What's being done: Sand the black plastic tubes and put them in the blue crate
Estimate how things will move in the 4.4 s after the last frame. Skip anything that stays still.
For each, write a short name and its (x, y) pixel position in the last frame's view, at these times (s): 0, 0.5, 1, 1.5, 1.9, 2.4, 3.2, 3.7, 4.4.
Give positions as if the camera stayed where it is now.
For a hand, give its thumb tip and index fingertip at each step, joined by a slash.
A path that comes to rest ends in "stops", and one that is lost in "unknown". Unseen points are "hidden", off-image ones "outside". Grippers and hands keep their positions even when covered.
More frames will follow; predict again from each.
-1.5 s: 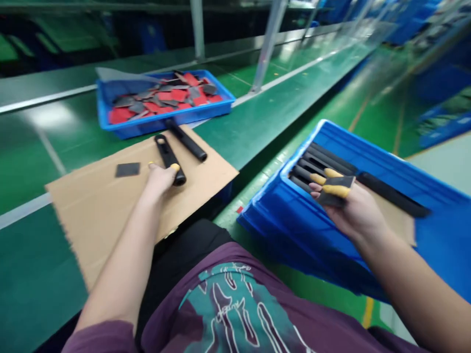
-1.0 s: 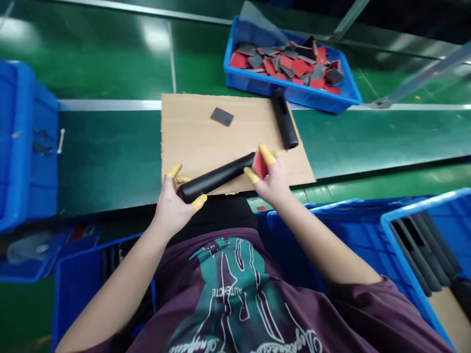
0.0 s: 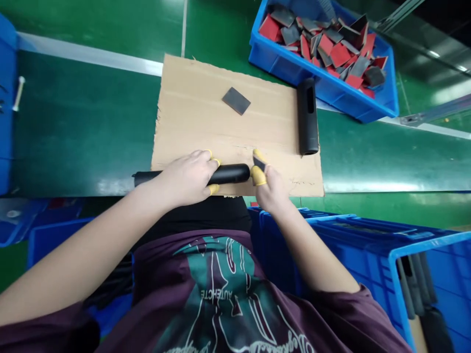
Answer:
red and gray sanding pad: (259, 163) (245, 166) (236, 163) (241, 159) (233, 156) (228, 165) (237, 146) (234, 151) (234, 150)
left hand: (212, 183)/(213, 170) (219, 178)/(217, 164) (214, 174)/(216, 165) (216, 175)/(217, 167) (215, 174)/(215, 167) (216, 175)/(215, 168) stops
right hand: (254, 167)/(248, 153) (238, 176)/(245, 155) (235, 167)/(233, 159) (234, 165)/(231, 157) (232, 166)/(227, 159) (231, 168)/(228, 164) (235, 162)/(231, 155) stops

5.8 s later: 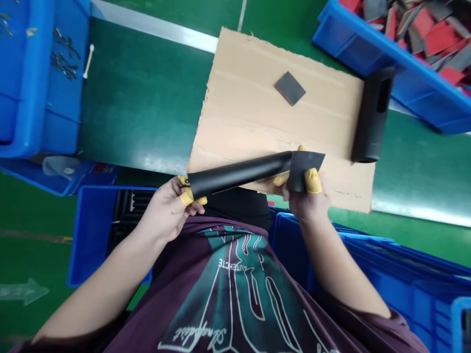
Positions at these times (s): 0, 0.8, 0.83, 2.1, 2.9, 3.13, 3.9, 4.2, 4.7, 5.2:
black plastic tube: (239, 174) (276, 146) (272, 144) (220, 145) (216, 164) (216, 166) (219, 171) (221, 171) stops
red and gray sanding pad: (305, 171) (307, 149) (312, 147) (330, 137) (286, 157) (285, 159) (286, 158) (294, 166) (292, 159) (295, 171)
left hand: (210, 187)/(190, 186) (233, 162)/(246, 148) (229, 161)/(243, 145) (229, 162)/(239, 155) (248, 171)/(237, 153) (252, 171)/(251, 155) (258, 173)/(260, 160) (260, 172)/(260, 162) (258, 173)/(257, 167) (261, 171)/(258, 168)
right hand: (303, 170)/(284, 167) (308, 146)/(293, 150) (318, 141)/(301, 151) (319, 137)/(326, 132) (277, 162)/(288, 139) (280, 157)/(290, 140) (276, 151)/(285, 147) (281, 150)/(290, 150) (285, 152)/(293, 153) (285, 157)/(293, 160)

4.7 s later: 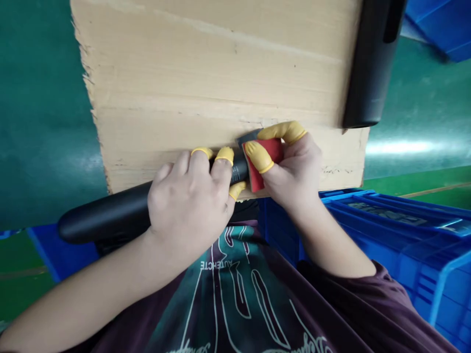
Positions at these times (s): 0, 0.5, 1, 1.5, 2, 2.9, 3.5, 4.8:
red and gray sanding pad: (263, 162) (269, 184) (268, 174) (271, 172) (273, 184) (263, 175) (250, 175) (250, 162)
left hand: (221, 186)/(219, 176) (223, 184)/(220, 178) (226, 184)/(222, 173) (232, 183)/(220, 177) (231, 185)/(221, 176) (218, 185)/(220, 167) (201, 191)/(199, 172) (197, 195)/(197, 183)
right hand: (250, 154)/(263, 151) (251, 163)/(265, 163) (250, 162)/(267, 162) (248, 163)/(266, 163) (253, 163)/(268, 163) (241, 194)/(259, 135) (242, 197)/(236, 174) (232, 184)/(229, 166)

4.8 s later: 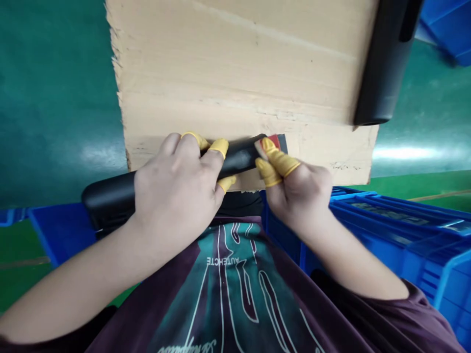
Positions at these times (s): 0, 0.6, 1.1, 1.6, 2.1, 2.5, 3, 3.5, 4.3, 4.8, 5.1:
red and gray sanding pad: (268, 146) (267, 145) (238, 162) (243, 159) (264, 148) (253, 145) (252, 159) (244, 152) (260, 160) (240, 162) (249, 154)
left hand: (211, 181)/(212, 169) (207, 180)/(211, 169) (208, 177)/(209, 169) (211, 178)/(210, 169) (211, 177)/(211, 169) (211, 169)/(206, 163) (212, 172)/(206, 168) (210, 174)/(208, 171) (216, 177)/(212, 176) stops
right hand: (250, 168)/(246, 152) (250, 172)/(247, 164) (244, 176)/(237, 168) (251, 175)/(243, 162) (249, 171)/(242, 160) (254, 169)/(245, 157) (252, 172)/(243, 162) (250, 173)/(242, 155) (253, 176)/(245, 162) (251, 175)/(241, 163) (256, 174)/(246, 162)

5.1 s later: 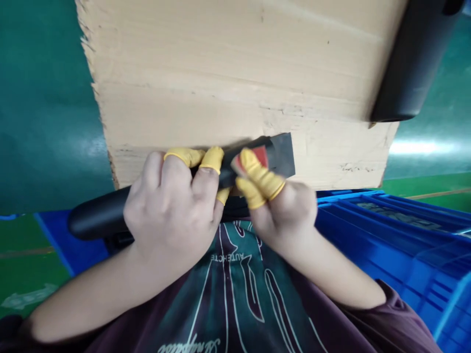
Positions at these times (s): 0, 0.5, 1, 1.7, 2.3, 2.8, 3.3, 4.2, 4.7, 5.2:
black plastic tube: (174, 189) (176, 187) (173, 190) (174, 190) (174, 189) (182, 184) (180, 175) (160, 153) (160, 155) (175, 201)
red and gray sanding pad: (251, 160) (277, 151) (244, 174) (251, 177) (253, 177) (345, 133) (313, 143) (350, 162) (263, 115) (272, 123)
left hand: (211, 183)/(210, 182) (212, 183)/(208, 182) (210, 181)/(210, 188) (215, 182)/(211, 188) (209, 184)/(208, 184) (215, 182)/(208, 172) (228, 176)/(203, 143) (21, 209)/(42, 161) (68, 207)/(62, 175) (94, 281)/(120, 261)
right hand: (258, 183)/(247, 168) (256, 180)/(244, 157) (253, 191)/(240, 166) (252, 188)/(238, 161) (251, 188)/(241, 165) (328, 152)/(328, 122) (294, 171)/(293, 139) (428, 163)/(298, 125) (251, 135)/(246, 98) (244, 157)/(237, 126)

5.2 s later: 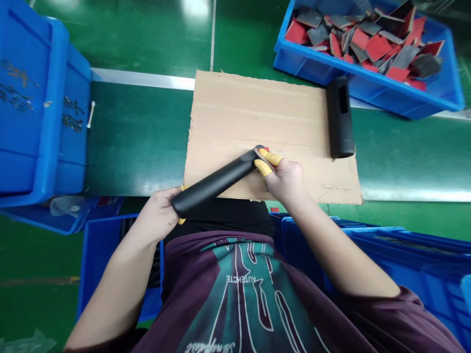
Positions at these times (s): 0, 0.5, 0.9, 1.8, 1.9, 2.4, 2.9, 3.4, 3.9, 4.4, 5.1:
black plastic tube: (219, 181) (229, 186) (231, 180) (234, 177) (235, 177) (233, 184) (230, 187) (225, 188) (231, 182) (238, 187) (237, 190)
red and gray sanding pad: (262, 153) (260, 159) (263, 144) (211, 200) (209, 199) (241, 170) (265, 148) (250, 166) (218, 191) (253, 170) (272, 147)
left hand: (182, 213)/(193, 206) (199, 214)/(210, 200) (206, 206)/(215, 197) (210, 209)/(215, 206) (208, 211)/(217, 206) (198, 213)/(213, 196) (192, 215)/(205, 204) (198, 219)/(197, 220) (201, 223)/(207, 217) (203, 223)/(215, 204) (199, 222)/(206, 214)
right hand: (250, 167)/(247, 156) (243, 178)/(239, 162) (251, 159)/(247, 146) (213, 213)/(209, 195) (217, 207)/(212, 191) (239, 181)/(234, 170) (257, 163)/(252, 152) (243, 184)/(239, 167) (225, 206)/(221, 190) (249, 186)/(244, 169) (266, 164)/(258, 150)

